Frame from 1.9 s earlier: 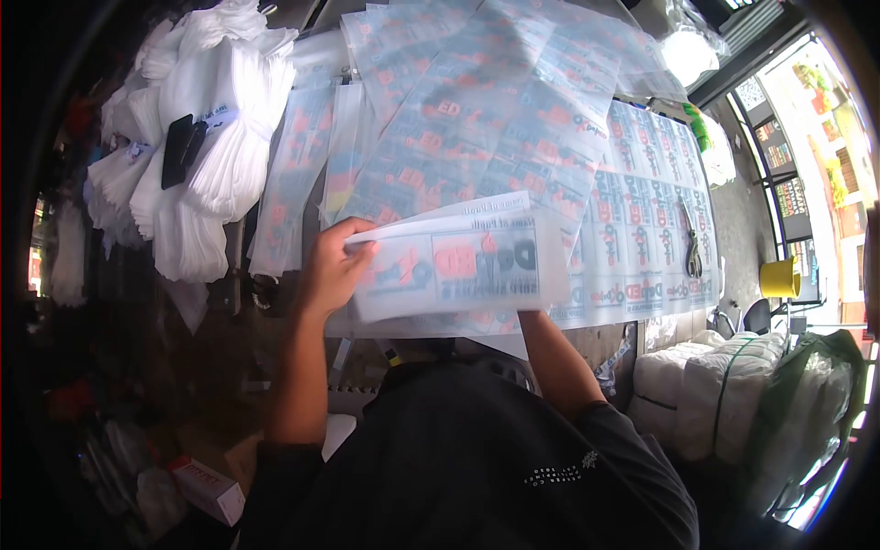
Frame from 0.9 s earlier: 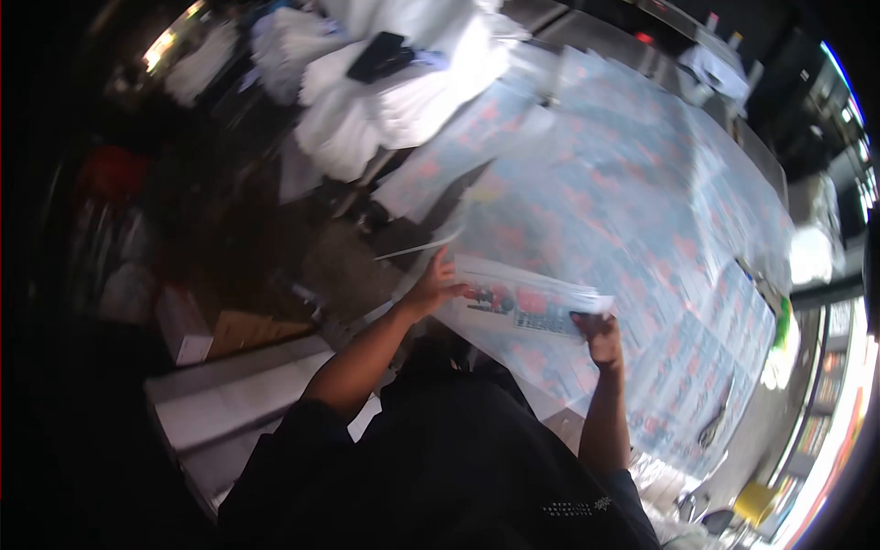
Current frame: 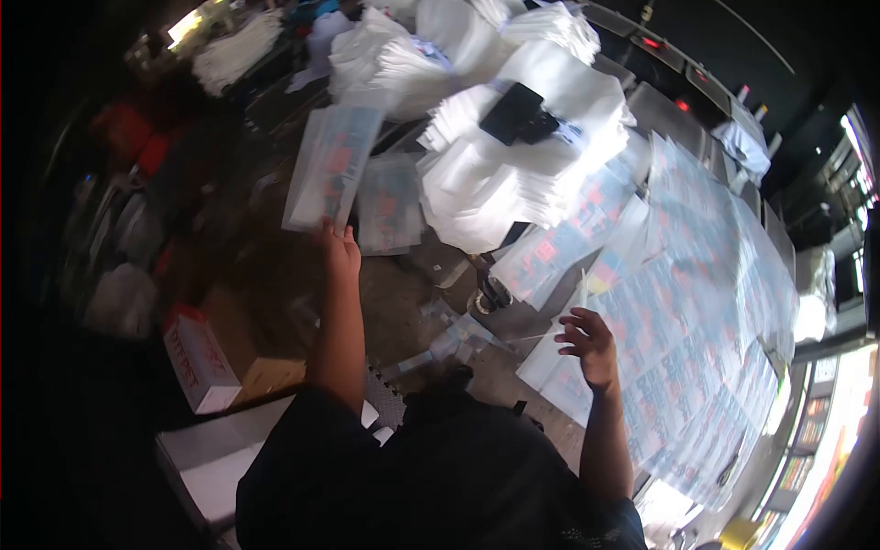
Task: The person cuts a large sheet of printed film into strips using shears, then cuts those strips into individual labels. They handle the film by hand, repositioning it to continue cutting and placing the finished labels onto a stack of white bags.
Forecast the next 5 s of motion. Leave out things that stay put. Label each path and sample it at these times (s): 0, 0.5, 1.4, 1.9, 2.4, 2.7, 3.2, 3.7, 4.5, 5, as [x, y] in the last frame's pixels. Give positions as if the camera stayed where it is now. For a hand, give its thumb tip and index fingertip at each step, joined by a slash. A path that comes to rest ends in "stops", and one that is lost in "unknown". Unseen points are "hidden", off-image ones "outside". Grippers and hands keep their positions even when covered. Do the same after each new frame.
stack of printed film labels: [334, 165] [389, 220] stops
large printed film sheet: [674, 316] [674, 316] [706, 327] [704, 313] [756, 203] [795, 233] [727, 241] stops
large printed film sheet: [715, 426] [715, 426] [715, 426] [715, 426] [715, 426] [715, 426] [715, 426] [682, 374] [668, 377] [678, 391]
left hand: [329, 216]/[326, 210] [415, 238]/[398, 242] [685, 411]/[682, 399] [775, 315]/[752, 244] [818, 80]/[805, 73] [805, 170]/[806, 164] [688, 208]/[670, 208] [583, 394]/[558, 381] [541, 377]/[532, 363] [544, 376]/[521, 356]
right hand: [571, 326]/[574, 309] [640, 429]/[644, 429] [727, 431]/[706, 416] [772, 363]/[754, 342] [851, 300]/[850, 300] [854, 346]/[858, 344] [787, 341]/[787, 339] [758, 429]/[758, 433] [713, 480]/[715, 481] [683, 498]/[686, 498]

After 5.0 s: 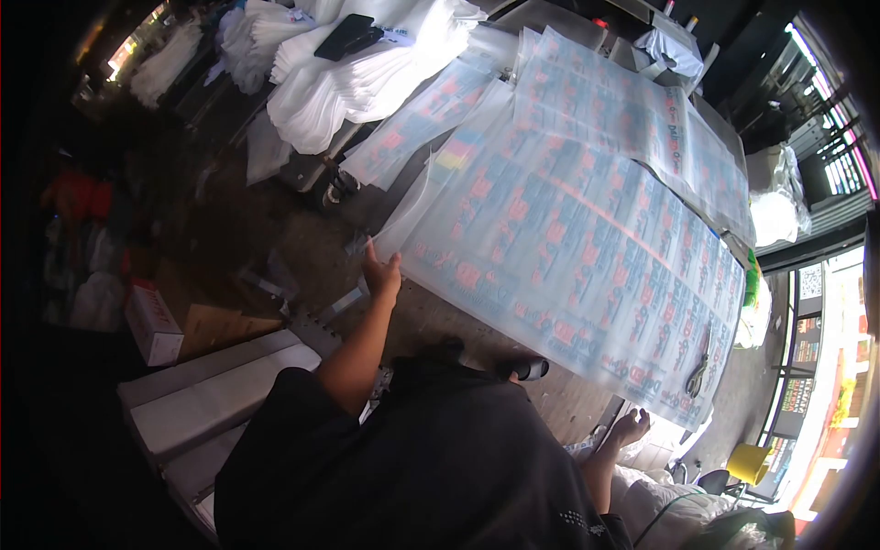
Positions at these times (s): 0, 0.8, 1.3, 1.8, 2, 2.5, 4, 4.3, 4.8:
metal shears: [701, 366] [701, 366] [701, 366] [701, 366] [701, 366] [701, 367] [391, 321] [379, 286] [391, 268]
large printed film sheet: [571, 254] [573, 251] [576, 254] [576, 255] [583, 251] [626, 277] [555, 246] [552, 247] [559, 246]
narrow blank film offcut: [410, 206] [406, 179] [382, 186] stops
left hand: [399, 252]/[372, 235] [347, 210]/[363, 215] [423, 270]/[405, 259] [399, 253]/[389, 252] [392, 248]/[385, 249] [380, 231]/[380, 230] [398, 228]/[402, 226] [393, 241]/[399, 233] [389, 242]/[399, 230]
right hand: [637, 408]/[642, 409] [628, 410]/[632, 410] [619, 414]/[623, 412] [617, 414]/[621, 412] [623, 413]/[626, 411] [697, 389]/[703, 388] [389, 338]/[378, 343] [373, 287]/[354, 302] [374, 260]/[366, 278]

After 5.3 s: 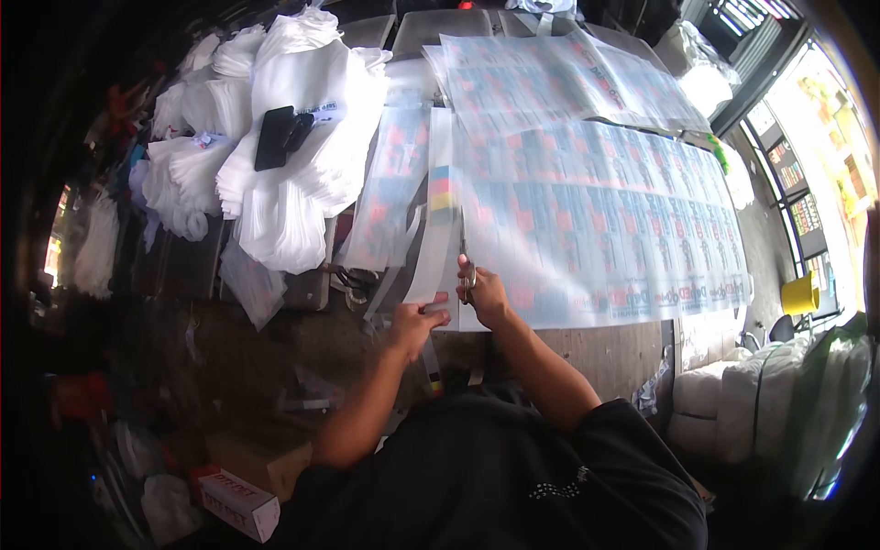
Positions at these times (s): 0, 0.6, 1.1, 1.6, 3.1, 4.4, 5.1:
metal shears: [465, 258] [467, 169] [462, 112] [553, 223] [729, 248] [847, 171] [704, 224]
large printed film sheet: [584, 220] [579, 188] [580, 185] [592, 211] [754, 177] [764, 80] [625, 147]
narrow blank film offcut: [433, 254] [442, 201] [440, 196] [465, 157] stops
left hand: [445, 310]/[445, 293] [452, 311]/[450, 295] [451, 322]/[448, 307] [474, 326]/[461, 306] outside/[728, 17] [513, 135]/[468, 65] [630, 279]/[630, 286]
right hand: [463, 252]/[458, 274] [463, 154]/[459, 176] [454, 103]/[454, 122] [549, 241]/[548, 252] [717, 262]/[725, 257] [817, 135]/[815, 137] [691, 228]/[691, 230]

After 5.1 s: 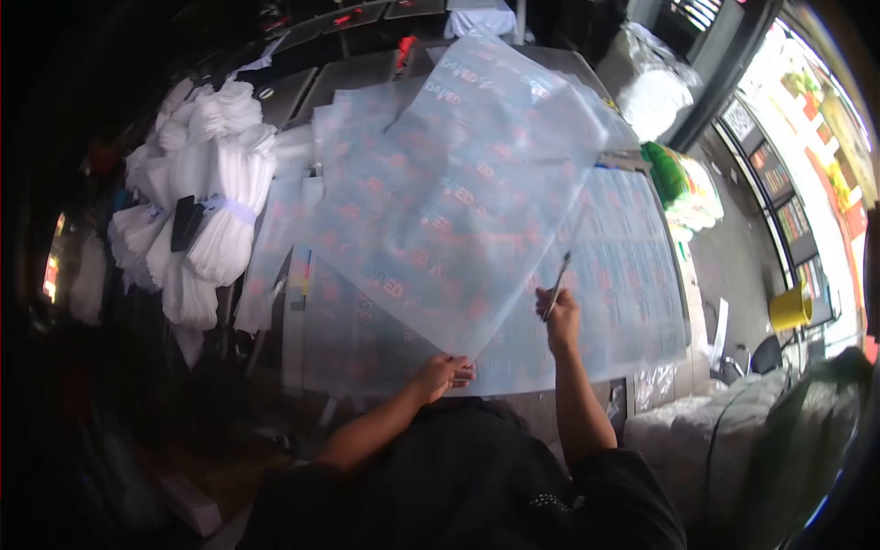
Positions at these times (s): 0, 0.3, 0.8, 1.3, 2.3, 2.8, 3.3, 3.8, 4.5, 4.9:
metal shears: [557, 286] [533, 370] [446, 416] [444, 398] [471, 340] [489, 307] [500, 282] [525, 248] [551, 201] [559, 184]
large printed film sheet: [461, 199] [450, 209] [457, 216] [463, 223] [450, 229] [451, 221] [457, 217] [466, 219] [492, 197] [494, 195]
left hand: [460, 353]/[466, 358] [420, 317]/[422, 325] [463, 337]/[458, 339] [465, 337]/[471, 340] [452, 342]/[459, 342] [452, 343]/[459, 333] [451, 350]/[456, 336] [449, 353]/[452, 340] stops
right hand: [542, 291]/[546, 292] [509, 396]/[516, 401] [439, 427]/[430, 435] [435, 395]/[431, 408] [463, 338]/[454, 352] [482, 298]/[475, 318] [495, 269]/[487, 290] [519, 238]/[507, 258] [547, 192]/[534, 210] [556, 173]/[544, 190]

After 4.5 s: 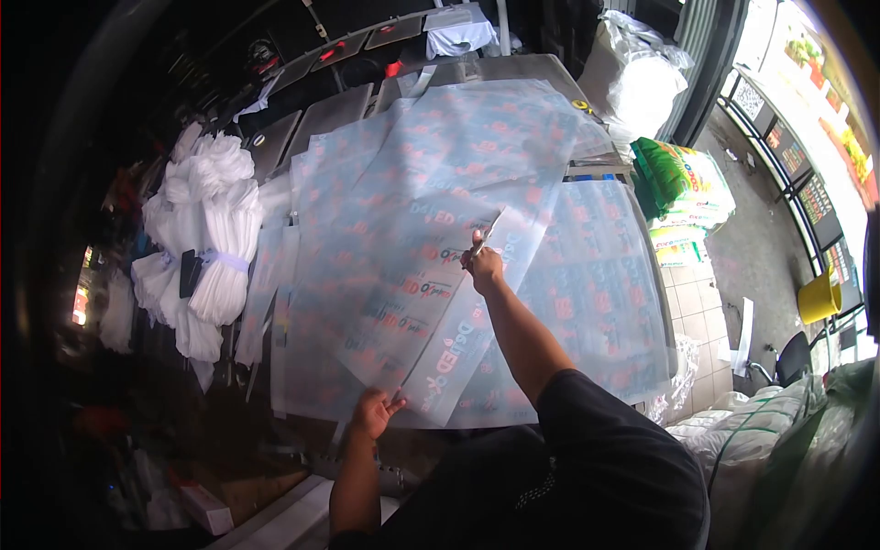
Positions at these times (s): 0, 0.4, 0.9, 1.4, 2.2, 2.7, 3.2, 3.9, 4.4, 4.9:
metal shears: [485, 235] [498, 214] [507, 194] [515, 171] [531, 146] [535, 134] [545, 120] [587, 188] [578, 300] [396, 380]
large printed film sheet: [419, 241] [417, 244] [416, 244] [413, 242] [418, 239] [418, 242] [420, 240] [401, 253] stops
long printed film strip: [467, 330] [467, 330] [467, 330] [467, 330] [467, 330] [467, 330] [467, 330] [467, 330] [435, 312] [416, 344]
left hand: [382, 390]/[387, 380] [380, 389]/[385, 379] [378, 395]/[382, 386] [377, 396]/[379, 386] [376, 398]/[378, 388] [375, 396]/[377, 386] [369, 400]/[372, 391] [419, 370]/[417, 368] [298, 378]/[302, 367] [262, 378]/[277, 369]
right hand: [477, 227]/[469, 247] [492, 203]/[483, 222] [502, 182]/[494, 202] [507, 161]/[498, 180] [524, 135]/[520, 153] [528, 126]/[524, 142] [540, 107]/[537, 119] [574, 188]/[576, 202] [556, 317]/[558, 325] [390, 408]/[400, 412]

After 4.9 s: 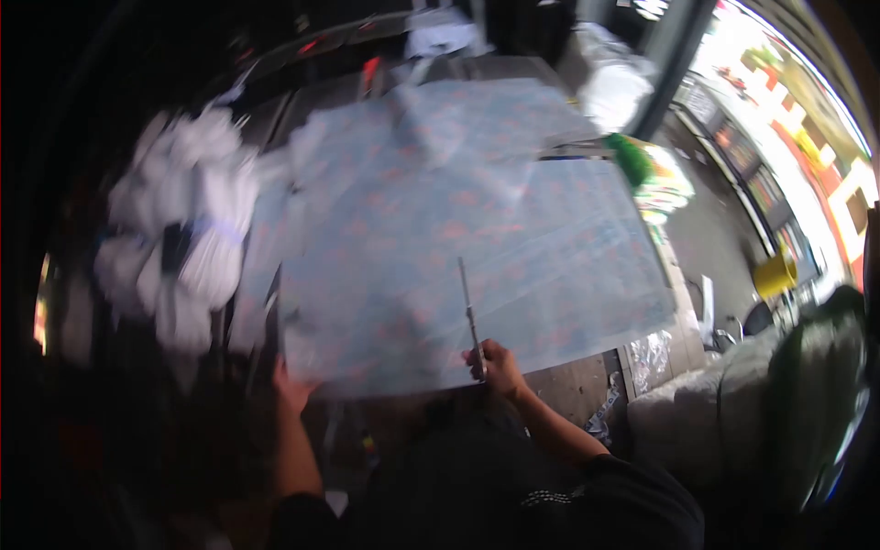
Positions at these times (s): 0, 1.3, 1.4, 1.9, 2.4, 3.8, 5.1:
metal shears: [470, 319] [385, 380] [381, 373] [397, 346] [500, 363] [485, 314] [592, 304]
long printed film strip: [440, 309] [434, 309] [432, 311] [470, 290] [470, 290] [525, 263] [576, 238]
printed film label: hidden hidden hidden [326, 357] [406, 336] [422, 323] [498, 284]
left hand: [277, 358]/[293, 347] [367, 349]/[368, 352] [367, 350]/[368, 353] [360, 352]/[368, 356] [440, 343]/[437, 342] [473, 320]/[475, 312] [545, 295]/[539, 272]
right hand: [468, 349]/[475, 355] [386, 395]/[400, 410] [383, 387]/[397, 403] [399, 368]/[409, 379] [507, 376]/[508, 392] [488, 322]/[497, 342] [606, 313]/[601, 333]

